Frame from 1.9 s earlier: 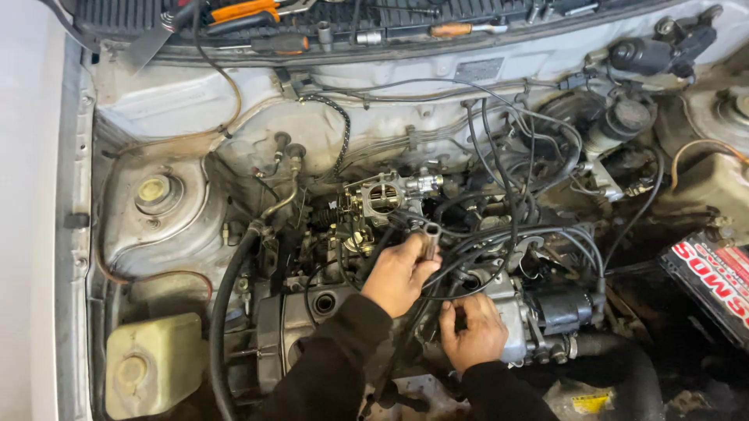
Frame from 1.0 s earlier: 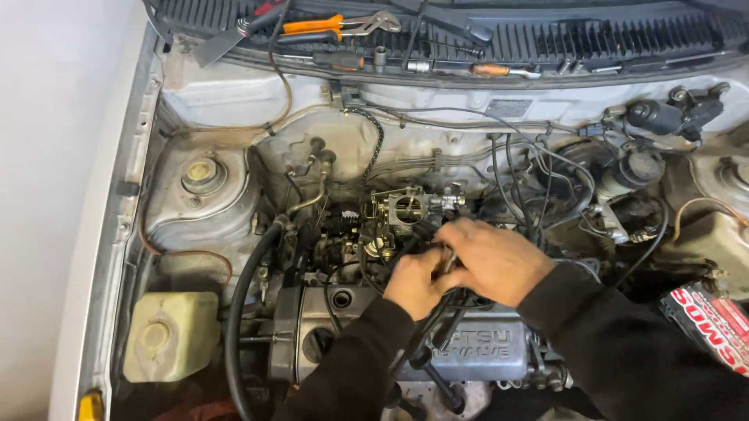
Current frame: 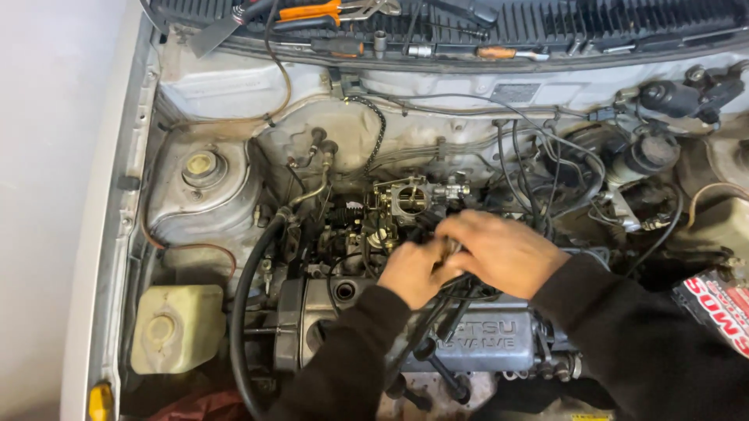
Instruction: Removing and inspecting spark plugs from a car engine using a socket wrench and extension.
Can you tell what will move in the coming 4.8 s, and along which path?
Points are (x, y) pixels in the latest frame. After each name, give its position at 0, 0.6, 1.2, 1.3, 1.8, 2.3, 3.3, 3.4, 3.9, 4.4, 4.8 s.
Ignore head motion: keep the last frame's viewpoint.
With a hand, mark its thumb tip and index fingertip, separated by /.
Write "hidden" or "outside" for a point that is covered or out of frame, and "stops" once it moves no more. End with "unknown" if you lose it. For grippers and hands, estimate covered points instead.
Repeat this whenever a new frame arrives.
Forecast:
long metal spark plug socket wrench: (446, 254) (443, 260) (444, 265) (449, 248) (445, 259) (444, 264) (408, 190) (390, 204) (374, 238) (400, 243) (404, 266)
left hand: (458, 274)/(444, 259) (458, 270)/(442, 257) (465, 272)/(443, 255) (457, 273)/(448, 255) (465, 275)/(454, 256) (462, 274)/(442, 260) (425, 178)/(409, 177) (402, 188)/(383, 192) (377, 223)/(362, 228) (412, 244)/(394, 237) (413, 279)/(404, 262)
right hand: (443, 258)/(448, 241) (441, 258)/(460, 234) (449, 248)/(461, 242) (448, 252)/(452, 238) (458, 265)/(444, 242) (454, 256)/(460, 245) (482, 215)/(495, 165) (467, 221)/(475, 185) (421, 304)/(418, 298) (414, 304)/(414, 298) (395, 248)/(419, 233)

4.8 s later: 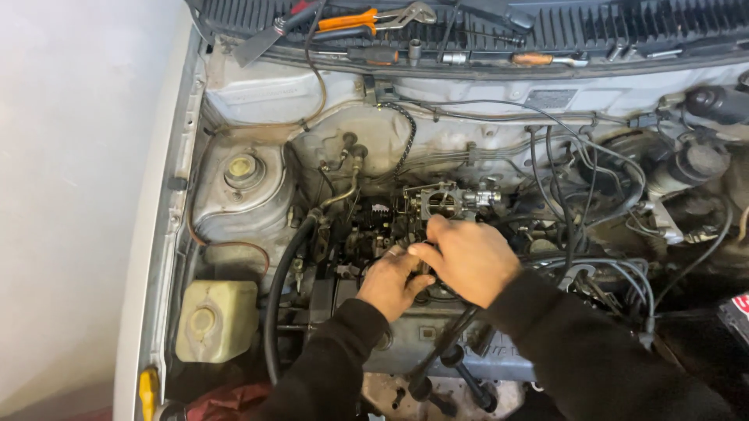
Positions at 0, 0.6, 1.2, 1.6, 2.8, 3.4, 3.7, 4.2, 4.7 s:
right hand: (414, 250)/(438, 235) (424, 263)/(427, 241) (416, 263)/(418, 251) (412, 266)/(420, 247) (421, 259)/(420, 251) (412, 251)/(419, 240) (412, 257)/(419, 241) (415, 252)/(417, 243) (422, 259)/(431, 246)

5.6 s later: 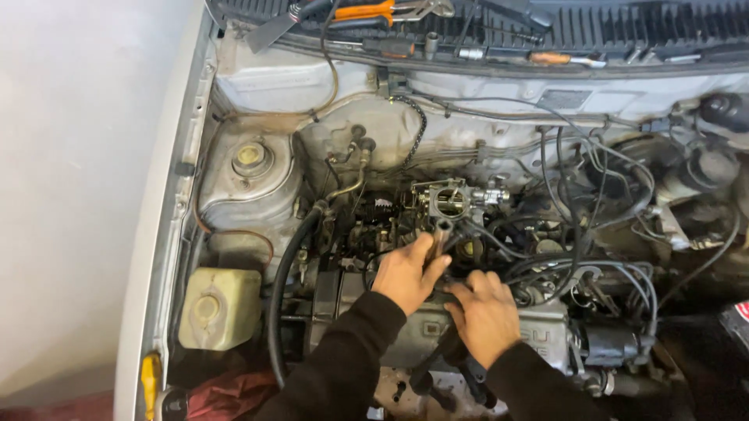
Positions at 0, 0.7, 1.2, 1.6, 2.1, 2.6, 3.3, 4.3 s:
long metal spark plug socket wrench: (439, 248) (431, 200) (349, 220) (363, 222) (372, 243) (376, 238) (374, 249) (379, 239)
left hand: (446, 262)/(429, 250) (449, 193)/(431, 181) (357, 198)/(343, 194) (372, 215)/(358, 202) (389, 261)/(374, 244) (393, 262)/(391, 247) (395, 255)/(383, 244) (393, 260)/(385, 247)
right hand: (446, 306)/(447, 295) (444, 308)/(443, 297) (413, 278)/(419, 254) (357, 210)/(379, 194) (368, 237)/(388, 224) (379, 252)/(382, 226) (369, 239)/(386, 225) (371, 243)/(381, 223)

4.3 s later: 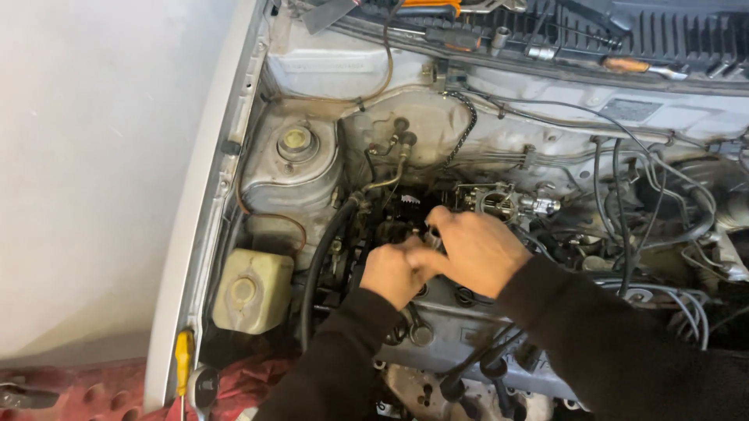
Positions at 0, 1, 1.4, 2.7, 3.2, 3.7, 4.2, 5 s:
long metal spark plug socket wrench: (426, 250) (428, 266) (430, 252) (423, 256) (426, 264) (430, 259) stops

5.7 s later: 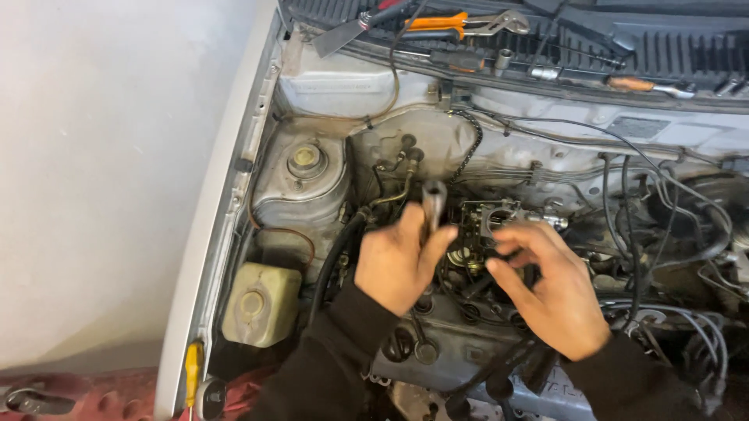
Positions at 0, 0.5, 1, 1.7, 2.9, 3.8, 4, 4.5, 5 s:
long metal spark plug socket wrench: (429, 236) (225, 152) (258, 161) (261, 179) stops
black ignition lead with long boot: (459, 405) hidden hidden hidden (444, 294) (412, 314) (416, 314) (427, 294) (478, 265)
left hand: (451, 233)/(428, 222) (198, 143)/(202, 151) (241, 173)/(250, 172) unknown
right hand: (488, 266)/(492, 237) (553, 381)/(550, 363) (506, 336)/(509, 315) (537, 379)/(543, 372) (547, 368)/(565, 351) (556, 373)/(599, 341) (559, 372)/(599, 342) (562, 366)/(604, 339) (573, 368)/(606, 351)

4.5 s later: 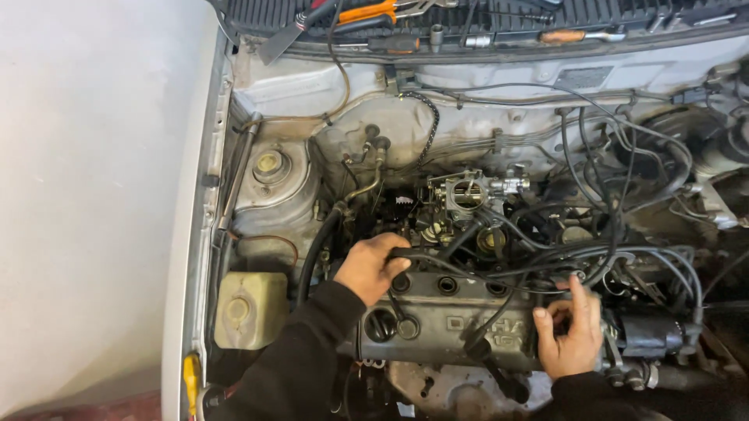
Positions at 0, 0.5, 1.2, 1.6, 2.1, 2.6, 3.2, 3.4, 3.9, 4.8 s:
black ignition lead with long boot: (392, 254) (427, 216) (385, 269) (384, 269) (386, 273) (390, 276) (405, 237) (424, 229) (448, 250) (465, 249)
left hand: (408, 262)/(406, 248) (449, 229)/(447, 217) (396, 275)/(394, 260) (393, 276)/(390, 262) (395, 281)/(392, 267) (398, 283)/(397, 269) (423, 248)/(418, 232) (443, 238)/(439, 224) (457, 226)/(450, 235) (477, 237)/(451, 247)
right hand: (540, 309)/(576, 277) (550, 309)/(579, 289) (545, 313)/(549, 304) (542, 310)/(548, 303) (541, 308)/(546, 302) (541, 311)/(549, 305) (543, 315)/(550, 304) (543, 316)/(551, 306) (463, 352)/(444, 360) (457, 367)/(430, 365)

